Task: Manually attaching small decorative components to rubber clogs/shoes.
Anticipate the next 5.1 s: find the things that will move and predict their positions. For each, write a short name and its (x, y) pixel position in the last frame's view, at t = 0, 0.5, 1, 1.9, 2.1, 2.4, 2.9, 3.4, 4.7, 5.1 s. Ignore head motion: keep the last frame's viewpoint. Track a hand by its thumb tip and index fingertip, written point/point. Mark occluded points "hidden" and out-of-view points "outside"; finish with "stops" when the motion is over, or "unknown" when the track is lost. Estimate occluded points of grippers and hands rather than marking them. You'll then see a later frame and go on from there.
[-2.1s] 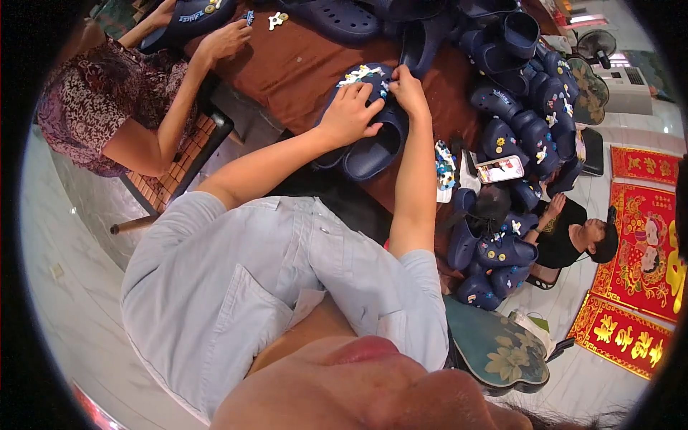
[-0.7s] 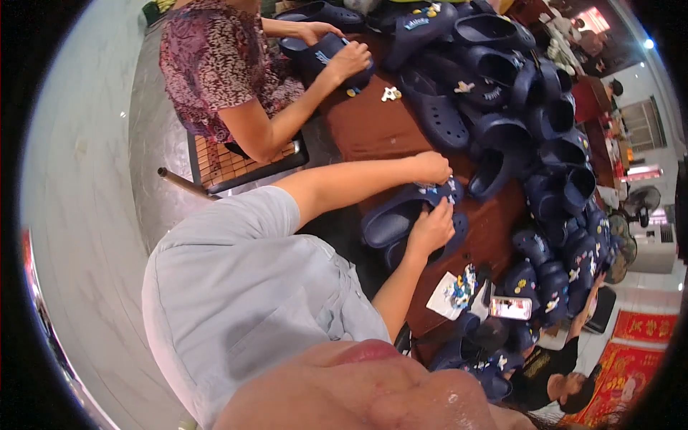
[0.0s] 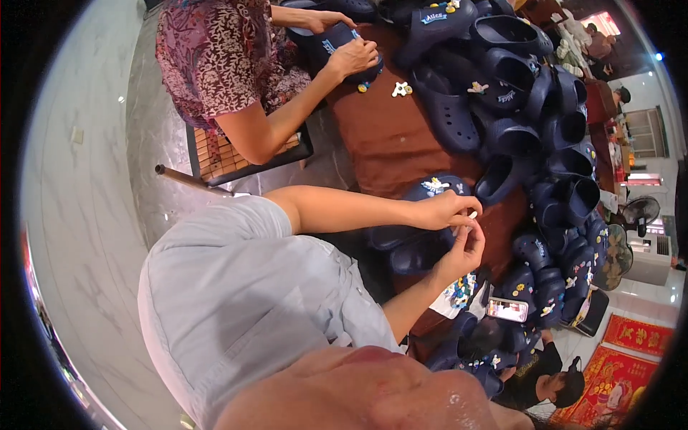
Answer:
white figure shoe charm: (472, 216) (471, 281) hidden hidden hidden hidden hidden hidden hidden hidden
white figure shoe charm: (434, 185) hidden hidden (426, 171) (440, 179) (451, 232) (466, 281) hidden hidden hidden
blue Alice name charm: (437, 192) (437, 192) (437, 192) (437, 192) (437, 192) (437, 192) (432, 189) (428, 185) hidden (429, 181)
left hand: (477, 227)/(479, 215) (458, 196)/(456, 174) (453, 203)/(441, 177) (434, 166)/(426, 165) (446, 172)/(440, 172) (453, 228)/(454, 223) (439, 196)/(416, 178) (429, 180)/(423, 176) (431, 189)/(415, 184) (430, 178)/(420, 182)
right hand: (466, 227)/(474, 220) (471, 286)/(476, 287) (468, 269)/(478, 269) (430, 214)/(449, 206) (428, 211)/(450, 209) (449, 240)/(453, 242) (462, 288)/(469, 291) (424, 205)/(448, 202) (466, 285)/(474, 288) (456, 192)/(468, 199)

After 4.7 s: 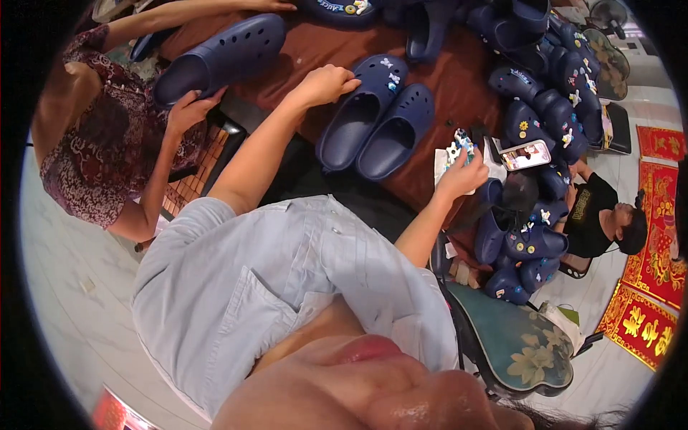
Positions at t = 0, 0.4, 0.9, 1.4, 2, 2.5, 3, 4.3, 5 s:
blue Alice name charm: hidden (348, 78) (378, 81) (411, 87) hidden hidden hidden hidden hidden
left hand: (362, 83)/(347, 90) (352, 75)/(348, 85) (390, 89)/(387, 87) (410, 89)/(406, 86) (419, 134)/(427, 117) (391, 121)/(392, 97) (390, 122)/(395, 99) (385, 115)/(391, 92) (386, 106)/(390, 86)
right hand: (467, 153)/(477, 152) (390, 70)/(409, 69) (401, 79)/(406, 75) (417, 90)/(407, 86) (455, 133)/(456, 129) (459, 125)/(465, 124) (386, 63)/(399, 58) (395, 88)/(399, 81) (394, 83)/(399, 74)

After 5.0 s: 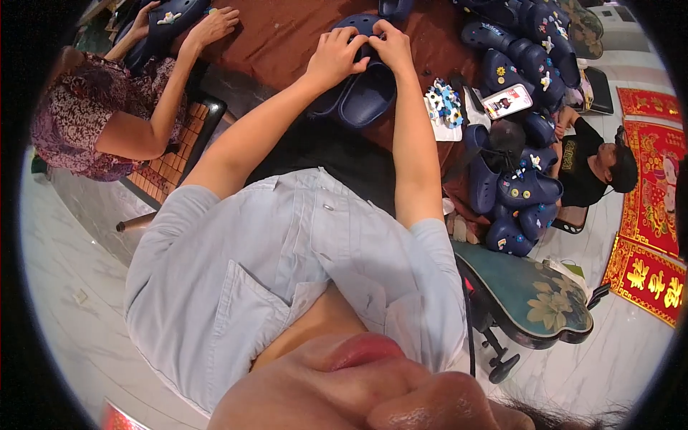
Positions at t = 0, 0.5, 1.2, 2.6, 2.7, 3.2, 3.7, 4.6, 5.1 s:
blue Alice name charm: hidden hidden (457, 118) (358, 23) stops
left hand: (364, 59)/(367, 39) (361, 62)/(363, 41) (359, 66)/(363, 43) (366, 73)/(369, 50) (366, 73)/(369, 50) (366, 70)/(369, 48) (364, 63)/(364, 43) (360, 54)/(361, 35) (362, 58)/(363, 39)
right hand: (370, 39)/(375, 31) (418, 59)/(421, 51) (451, 129)/(460, 117) (369, 24)/(370, 21) (369, 25)/(372, 22) (366, 27)/(374, 23) (423, 73)/(423, 76) (447, 102)/(448, 94) (449, 102)/(450, 93)

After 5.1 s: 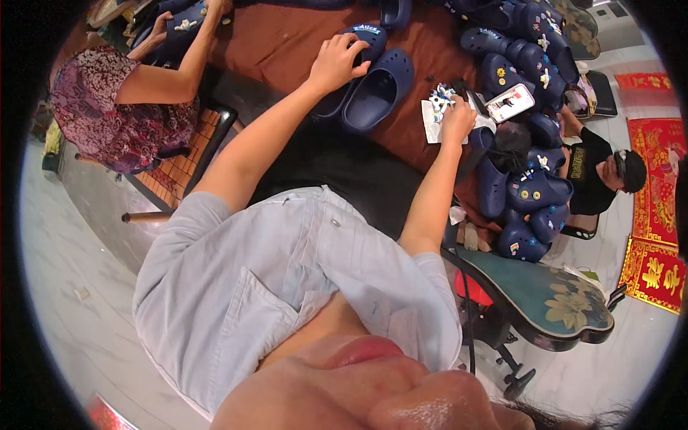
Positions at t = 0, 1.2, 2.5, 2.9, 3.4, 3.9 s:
white and yellow figure shoe charm: hidden (465, 106) (400, 48) (401, 46) (403, 51) (405, 58)
left hand: (367, 63)/(367, 45) (363, 68)/(365, 47) (364, 78)/(368, 54) stops
right hand: (453, 107)/(453, 99) (458, 106)/(469, 108) (412, 85)/(406, 68) (406, 80)/(400, 65) (412, 68)/(411, 56) (407, 69)/(411, 58)

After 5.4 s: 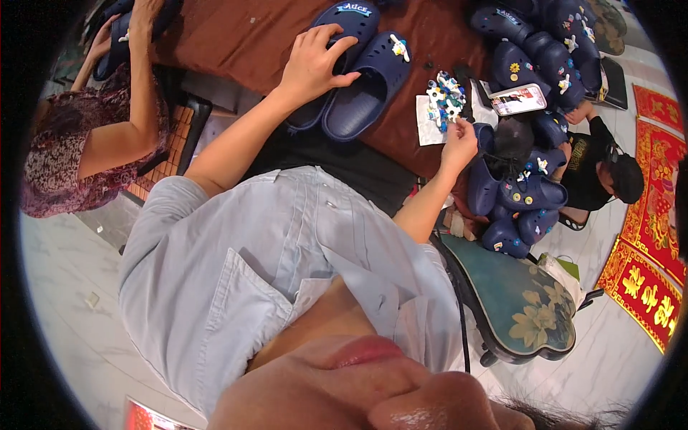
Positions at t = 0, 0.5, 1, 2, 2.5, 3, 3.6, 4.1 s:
small blue shoe charm: hidden (450, 118) (409, 76) (404, 83) (399, 78) stops
right hand: (453, 124)/(457, 121) (451, 120)/(457, 120) (414, 77)/(418, 76) (401, 95)/(404, 83) (402, 98)/(401, 81) (399, 85)/(398, 78) (403, 98)/(404, 79) (402, 94)/(404, 77)

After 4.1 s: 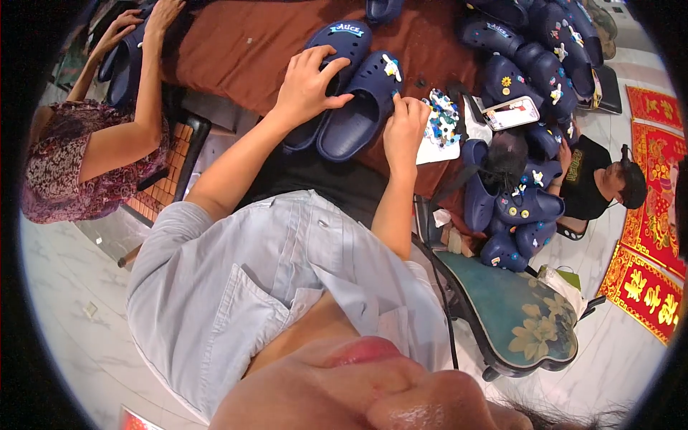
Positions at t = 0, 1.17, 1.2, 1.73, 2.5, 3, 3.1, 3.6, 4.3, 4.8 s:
right hand: (396, 113)/(398, 96) (392, 116)/(397, 101) (393, 116)/(397, 101) (394, 113)/(398, 100) (398, 105)/(403, 98) (395, 109)/(400, 101) (396, 107)/(400, 99) (397, 114)/(396, 100) (436, 142)/(442, 134) (439, 139)/(446, 131)

